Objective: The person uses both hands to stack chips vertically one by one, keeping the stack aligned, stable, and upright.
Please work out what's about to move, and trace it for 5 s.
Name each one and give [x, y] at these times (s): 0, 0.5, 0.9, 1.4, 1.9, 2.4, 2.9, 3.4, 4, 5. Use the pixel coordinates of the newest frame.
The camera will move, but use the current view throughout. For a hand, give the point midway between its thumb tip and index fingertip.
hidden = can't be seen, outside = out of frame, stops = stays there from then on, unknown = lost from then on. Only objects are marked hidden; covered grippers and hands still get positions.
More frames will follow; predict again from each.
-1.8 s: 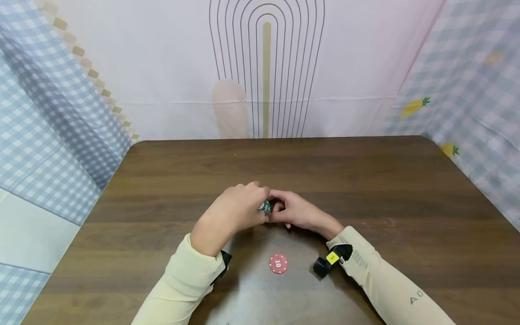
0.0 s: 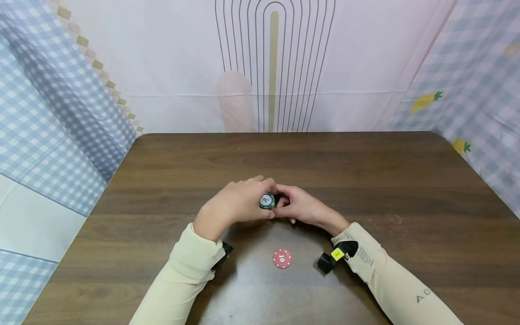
red poker chip: [282, 258] [282, 258] [282, 258] [282, 258] [282, 258] [279, 264] [276, 269] [269, 240] [262, 207] [264, 199]
right hand: [269, 204] [268, 206] [268, 206] [281, 210] [283, 236] [274, 261] [281, 267] [273, 261] [266, 208] [268, 203]

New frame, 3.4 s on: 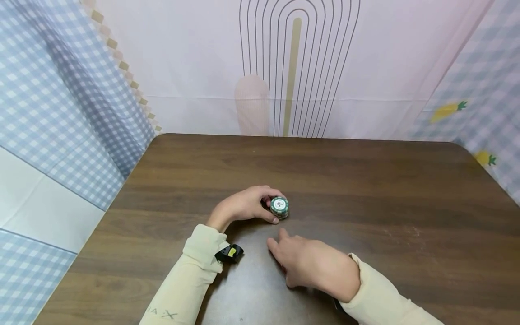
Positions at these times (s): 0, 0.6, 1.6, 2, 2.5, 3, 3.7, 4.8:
red poker chip: [282, 244] [276, 210] [278, 203] stops
right hand: [286, 265] [280, 211] [282, 206] stops

